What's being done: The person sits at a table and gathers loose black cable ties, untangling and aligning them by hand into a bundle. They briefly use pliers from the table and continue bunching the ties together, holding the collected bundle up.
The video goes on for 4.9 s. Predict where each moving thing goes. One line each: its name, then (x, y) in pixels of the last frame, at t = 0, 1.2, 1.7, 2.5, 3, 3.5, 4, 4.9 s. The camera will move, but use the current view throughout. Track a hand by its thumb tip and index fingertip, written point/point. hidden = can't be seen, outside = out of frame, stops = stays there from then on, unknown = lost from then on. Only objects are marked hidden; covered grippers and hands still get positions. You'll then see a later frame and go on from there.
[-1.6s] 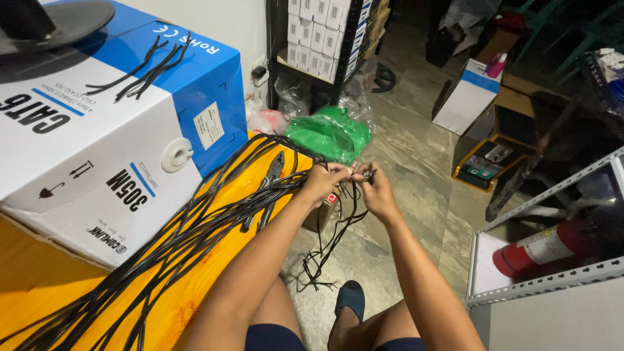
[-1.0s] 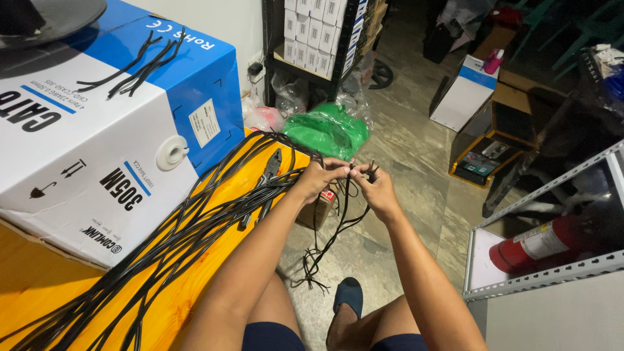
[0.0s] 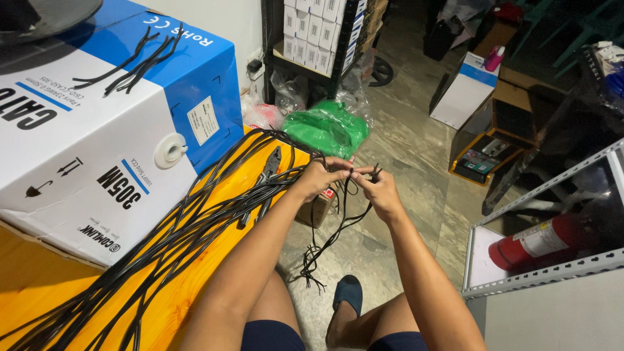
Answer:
left hand: (348, 175)/(351, 168) (350, 186)/(347, 181) (355, 186)/(353, 180) (352, 172)/(352, 171) (355, 179)/(355, 176) (353, 174)/(354, 172) (349, 169)/(348, 170) (350, 162)/(351, 168)

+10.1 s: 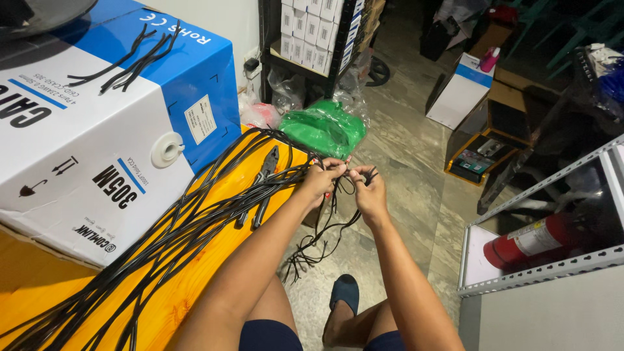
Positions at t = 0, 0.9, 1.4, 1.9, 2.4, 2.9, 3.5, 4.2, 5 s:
bundle of black cable ties: (333, 224) (339, 223) (341, 215) (339, 214) (334, 216) (338, 214) (344, 223) stops
left hand: (343, 167)/(344, 166) (351, 177)/(351, 173) (349, 171)/(349, 167) (357, 174)/(358, 183) (354, 175)/(357, 186) (349, 172)/(348, 169) (343, 165)/(353, 164) (353, 180)/(355, 179) (351, 177)/(356, 175)
right hand: (352, 172)/(354, 173) (366, 168)/(369, 169) (364, 168)/(356, 162) (362, 165)/(349, 164) (379, 159)/(347, 160) (382, 161)/(371, 164) (359, 168)/(351, 157) (354, 174)/(360, 171) (356, 177)/(360, 176)

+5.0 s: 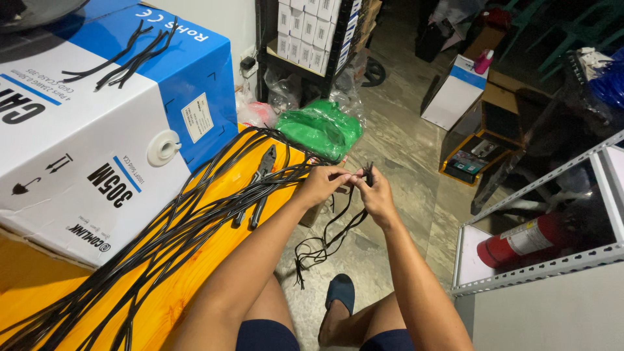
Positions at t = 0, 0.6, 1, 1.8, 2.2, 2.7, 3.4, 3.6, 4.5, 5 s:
left hand: (347, 177)/(352, 175) (350, 186)/(352, 184) (348, 183)/(349, 185) (344, 171)/(347, 171) (339, 166)/(341, 168) (350, 176)/(354, 175) (343, 170)/(344, 164) (347, 174)/(349, 175) (340, 165)/(343, 168) (334, 170)/(337, 174)
right hand: (353, 176)/(357, 176) (349, 191)/(354, 184) (349, 190)/(354, 184) (352, 173)/(353, 173) (357, 172)/(358, 174) (362, 170)/(363, 172) (356, 170)/(358, 166) (352, 171)/(349, 167) (357, 165)/(354, 162) (342, 173)/(342, 169)

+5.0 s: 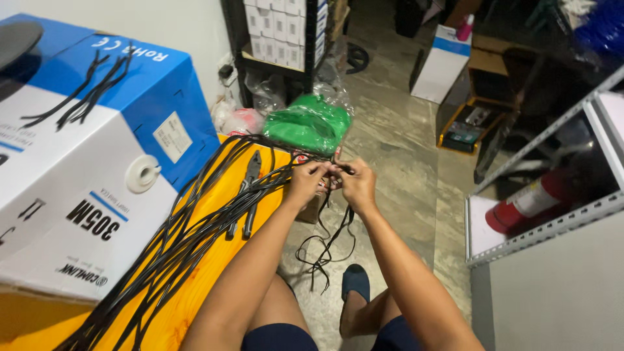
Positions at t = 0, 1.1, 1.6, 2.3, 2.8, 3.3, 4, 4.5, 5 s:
bundle of black cable ties: (342, 222) (333, 216) (329, 221) (326, 221) (324, 219) (321, 220) (317, 220) (325, 218) (322, 216)
right hand: (335, 167)/(335, 163) (338, 162)/(337, 168) (339, 165)/(338, 169) (333, 164)/(328, 167) (335, 168)/(334, 176) (338, 169)/(331, 179) (340, 171)/(334, 173) (333, 169)/(332, 168) (338, 164)/(342, 167)

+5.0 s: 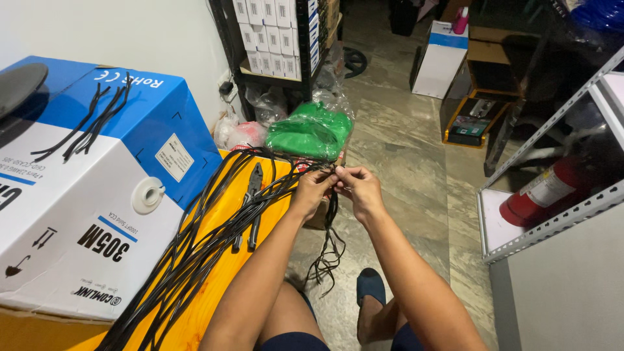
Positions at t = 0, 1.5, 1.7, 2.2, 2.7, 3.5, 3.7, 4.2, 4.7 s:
bundle of black cable ties: (330, 222) (330, 223) (330, 224) (334, 228) (336, 222) (342, 224) (341, 225) (333, 223) (341, 223)
left hand: (335, 177)/(339, 172) (332, 172)/(332, 168) (332, 172)/(333, 171) (319, 165)/(321, 165) (331, 169)/(337, 168) (328, 168)/(340, 164) (329, 170)/(338, 163) (342, 177)/(343, 173) (343, 172)/(345, 169)
right hand: (341, 169)/(345, 172) (340, 177)/(342, 173) (332, 183)/(336, 178) (350, 171)/(350, 176) (363, 162)/(352, 174) (350, 169)/(342, 171) (350, 167)/(340, 172) (346, 164)/(344, 175) (352, 159)/(339, 164)

